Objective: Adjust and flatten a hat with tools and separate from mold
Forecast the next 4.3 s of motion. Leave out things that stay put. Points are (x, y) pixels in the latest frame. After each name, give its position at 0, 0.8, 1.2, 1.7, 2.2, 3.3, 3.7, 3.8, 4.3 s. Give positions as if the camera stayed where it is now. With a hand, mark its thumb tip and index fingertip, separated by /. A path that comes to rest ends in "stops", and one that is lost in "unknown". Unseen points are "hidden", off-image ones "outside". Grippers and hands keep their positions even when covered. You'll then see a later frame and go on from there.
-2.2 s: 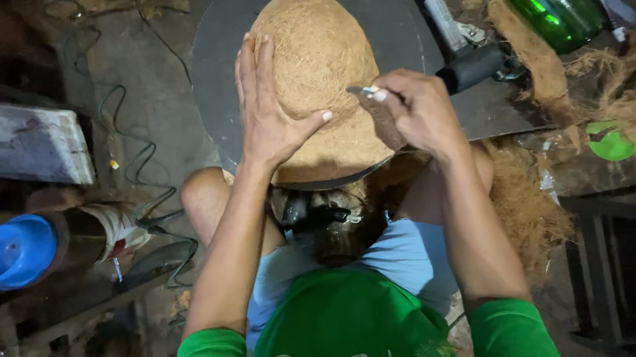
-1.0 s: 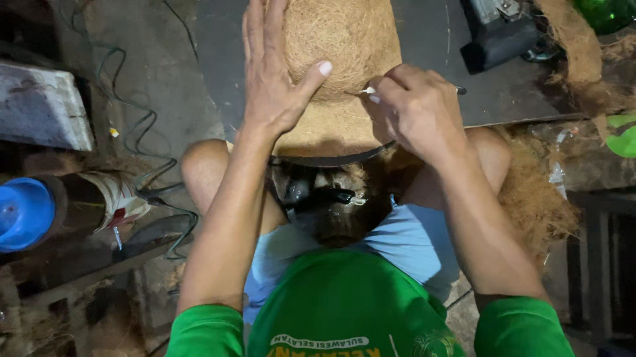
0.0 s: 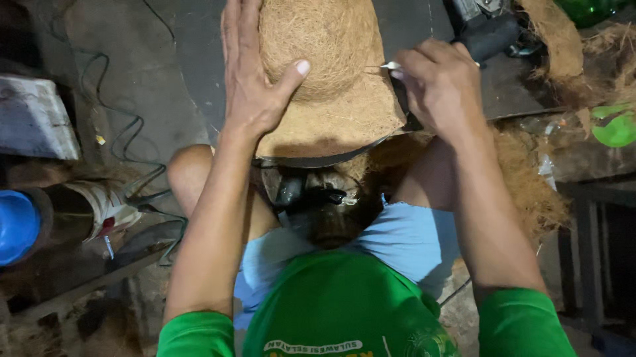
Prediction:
tan coconut-fiber hat: (324, 64) (324, 60) (326, 59) (332, 56) (330, 57) (297, 66) (294, 71) stops
cream utility knife: (405, 66) (399, 52) (394, 60) (399, 49) (412, 53) (443, 62) stops
left hand: (304, 61)/outside (302, 56)/outside (302, 55)/outside (343, 57)/outside (326, 64)/outside (244, 69)/(194, 26) (228, 102)/(212, 72) (234, 103)/(219, 85) (229, 101)/(230, 86)
right hand: (405, 67)/(397, 62) (404, 51)/(384, 45) (408, 57)/(391, 51) (397, 44)/(392, 31) (423, 50)/(420, 51) (381, 98)/(390, 70) (368, 128)/(385, 90) (366, 132)/(388, 92) (358, 126)/(369, 94)

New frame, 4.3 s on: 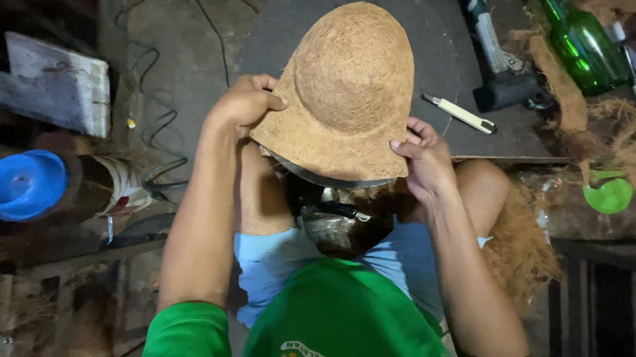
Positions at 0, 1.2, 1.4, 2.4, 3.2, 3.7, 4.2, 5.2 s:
tan coconut-fiber hat: (344, 94) (346, 83) (348, 82) (353, 75) (344, 70) (344, 64) (357, 15) (395, 29)
dark round hat mold: (353, 81) (353, 81) (353, 81) (353, 81) (353, 81) (342, 65) (347, 6) outside
left hand: (282, 104)/(284, 93) (288, 85)/(278, 76) (299, 27)/(288, 36) outside/(322, 4) outside (341, 9)/outside (352, 23)/outside outside
right hand: (390, 145)/(402, 121) (414, 93)/(408, 97) (416, 92)/(410, 96) (425, 50)/(419, 58) (390, 1)/outside (381, 17)/outside (402, 17)/outside outside

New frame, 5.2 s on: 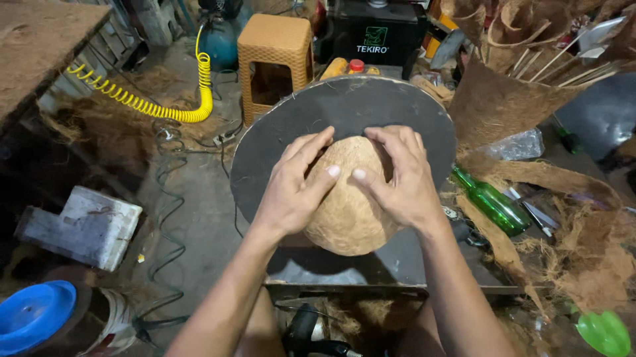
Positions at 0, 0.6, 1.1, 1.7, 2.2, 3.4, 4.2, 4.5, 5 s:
tan coconut-fiber hat: (348, 198) (347, 209) (370, 292) (434, 261) (435, 211) (413, 184) (337, 254) (332, 255) (309, 235)
dark round hat mold: (343, 154) (352, 158) (331, 183) (331, 188) (337, 160) hidden (331, 140) stops
left hand: (338, 171)/(334, 133) (336, 153)/(345, 144) (326, 150)/(320, 143) (349, 198)/(330, 154) (339, 160)/(339, 133) unknown
right hand: (355, 175)/(365, 134) (374, 165)/(383, 161) (429, 264)/(437, 260) (538, 261)/(542, 258) (545, 223)/(539, 238) (501, 195)/(488, 173) (353, 339)/(347, 339) (376, 345)/(375, 344) (339, 286)/(341, 266)

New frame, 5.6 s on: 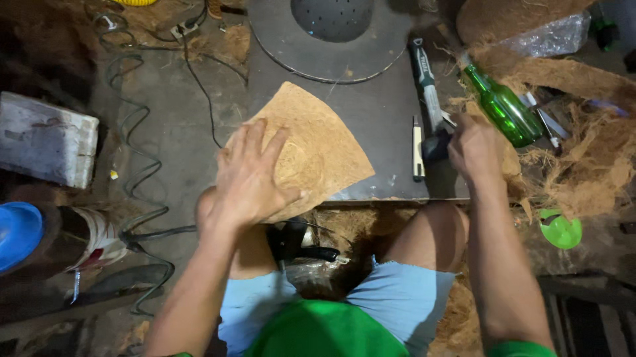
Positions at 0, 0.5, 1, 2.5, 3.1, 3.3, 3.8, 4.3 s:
tan coconut-fiber hat: (298, 154) (294, 150) (283, 145) (273, 156) (273, 152) stops
black rubber mallet: (431, 104) (431, 104) (418, 103) (462, 190) (384, 187) (382, 198) (372, 207) (365, 208)
left hand: (300, 197)/(287, 131) (282, 198)/(283, 130) (295, 174)/(271, 120) (297, 178)/(267, 119) (295, 179)/(267, 121) (291, 183)/(270, 123) (289, 182)/(273, 121) (291, 179)/(274, 115)
right hand: (454, 139)/(453, 121) (454, 126)/(427, 115) (437, 109)/(429, 98) (444, 215)/(447, 197) (380, 212)/(394, 173) (377, 224)/(394, 190) (374, 232)/(374, 199) (376, 235)/(370, 197)

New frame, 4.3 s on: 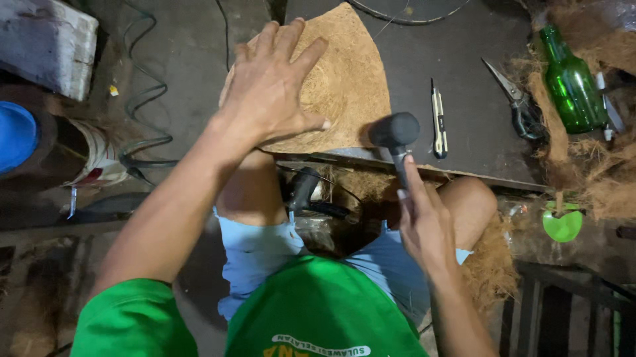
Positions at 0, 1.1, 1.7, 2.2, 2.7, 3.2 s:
black rubber mallet: (403, 169) (378, 169) (466, 169) (407, 165) (404, 154) (410, 101)
left hand: (329, 122)/(323, 39) (341, 116)/(329, 35) (332, 113)/(331, 31) (326, 115)/(332, 35) (322, 117)/(336, 39) (322, 123)/(333, 49)
right hand: (407, 200)/(412, 158) (387, 200)/(383, 159) (451, 195)/(474, 160) (413, 196)/(412, 158) (421, 181)/(423, 139) (422, 141)/(422, 94)

